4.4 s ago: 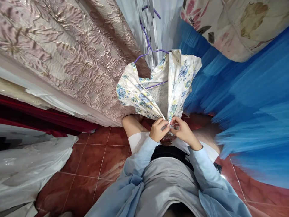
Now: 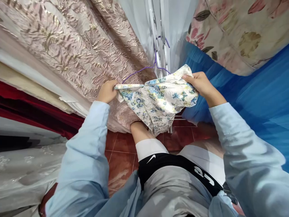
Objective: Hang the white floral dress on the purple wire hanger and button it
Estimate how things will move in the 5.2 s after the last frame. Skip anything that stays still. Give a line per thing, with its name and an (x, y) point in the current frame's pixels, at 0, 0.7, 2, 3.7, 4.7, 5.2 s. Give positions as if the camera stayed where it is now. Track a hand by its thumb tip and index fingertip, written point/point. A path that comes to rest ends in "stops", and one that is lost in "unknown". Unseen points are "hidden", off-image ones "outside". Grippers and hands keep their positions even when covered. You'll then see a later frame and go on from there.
white floral dress: (158, 99) (167, 100) (166, 102) (170, 111) (171, 102) (170, 108)
purple wire hanger: (154, 68) (154, 68) (152, 61) (182, 49) (171, 60) (164, 68)
left hand: (117, 90)/(119, 90) (136, 77)/(137, 83) (152, 63)/(150, 66) (143, 47)/(156, 58) (152, 67)/(156, 65) (146, 78)/(149, 78)
right hand: (181, 77)/(187, 81) (187, 77)/(189, 80) (170, 66)/(177, 63) (185, 52)/(184, 53) (172, 61)/(174, 63) (169, 69)/(169, 68)

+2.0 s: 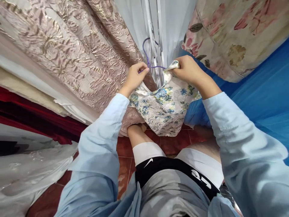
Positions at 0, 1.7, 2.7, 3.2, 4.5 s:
white floral dress: (163, 105) (167, 115) (168, 106) (167, 112) (171, 103)
purple wire hanger: (150, 68) (178, 58) (167, 67) (161, 74) (165, 72)
left hand: (150, 69)/(148, 72) (141, 54)/(154, 64) (150, 72)/(154, 71) (144, 83)/(147, 82) (164, 127)/(163, 125)
right hand: (167, 73)/(173, 70) (180, 60)/(180, 61) (169, 67)/(170, 69) (166, 74)/(165, 74) (172, 128)/(176, 134)

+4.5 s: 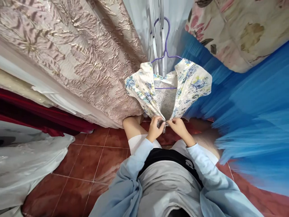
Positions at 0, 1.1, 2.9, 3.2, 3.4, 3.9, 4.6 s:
white floral dress: (169, 93) (172, 90) (162, 96) (177, 88) (170, 87) (176, 113) (155, 111)
left hand: (161, 119)/(160, 117) (159, 109)/(164, 109) (124, 76)/(121, 76) (138, 88)/(137, 89) (132, 91)/(131, 93) (157, 107)/(159, 106) (156, 99)/(150, 94)
right hand: (169, 120)/(172, 126) (165, 128)/(168, 131) (151, 90)/(152, 86) (154, 92)/(154, 90) (157, 92)/(154, 92) (152, 99)/(145, 86) (156, 95)/(157, 100)

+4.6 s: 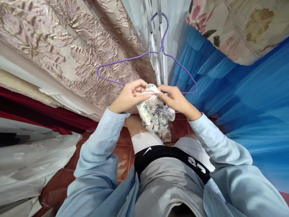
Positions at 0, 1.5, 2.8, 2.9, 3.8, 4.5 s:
white floral dress: (154, 110) (149, 110) (154, 92) (154, 93) (158, 92) (163, 91)
left hand: (155, 98)/(149, 93) (123, 101)/(126, 101) (137, 79)/(129, 80) (136, 80)/(129, 80) (126, 74)/(131, 70) (142, 67)/(138, 67)
right hand: (155, 94)/(156, 99) (166, 83)/(171, 92) (186, 70)/(190, 72) (185, 73)/(190, 76) (193, 75)/(200, 77) (203, 75)/(206, 79)

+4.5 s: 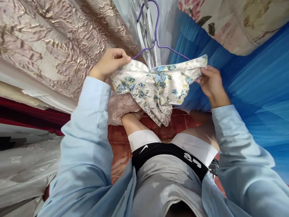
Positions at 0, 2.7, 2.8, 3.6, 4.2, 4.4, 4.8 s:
white floral dress: (156, 87) (156, 99) (156, 97) (151, 95) (156, 86) stops
right hand: (198, 69)/(201, 72) (201, 68)/(198, 69) (195, 74)/(200, 68) (159, 116)/(162, 120) (164, 116)/(166, 121) (164, 116)/(165, 122) (167, 115)/(168, 119)

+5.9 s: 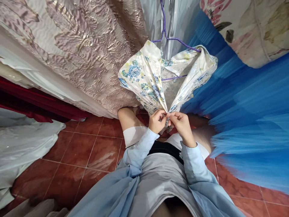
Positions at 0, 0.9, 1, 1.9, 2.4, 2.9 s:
white floral dress: (165, 84) (165, 86) (166, 88) (163, 89) (168, 112) (164, 97)
left hand: (167, 115)/(166, 116) (158, 94)/(156, 88) (162, 64)/(160, 58) (124, 83)/(127, 84) (163, 100)/(165, 105) (133, 96)/(132, 99)
right hand: (166, 115)/(168, 121) (163, 58)/(166, 65) (166, 61)/(169, 68) (151, 101)/(150, 101) (174, 98)/(178, 103) (183, 60)/(184, 65)

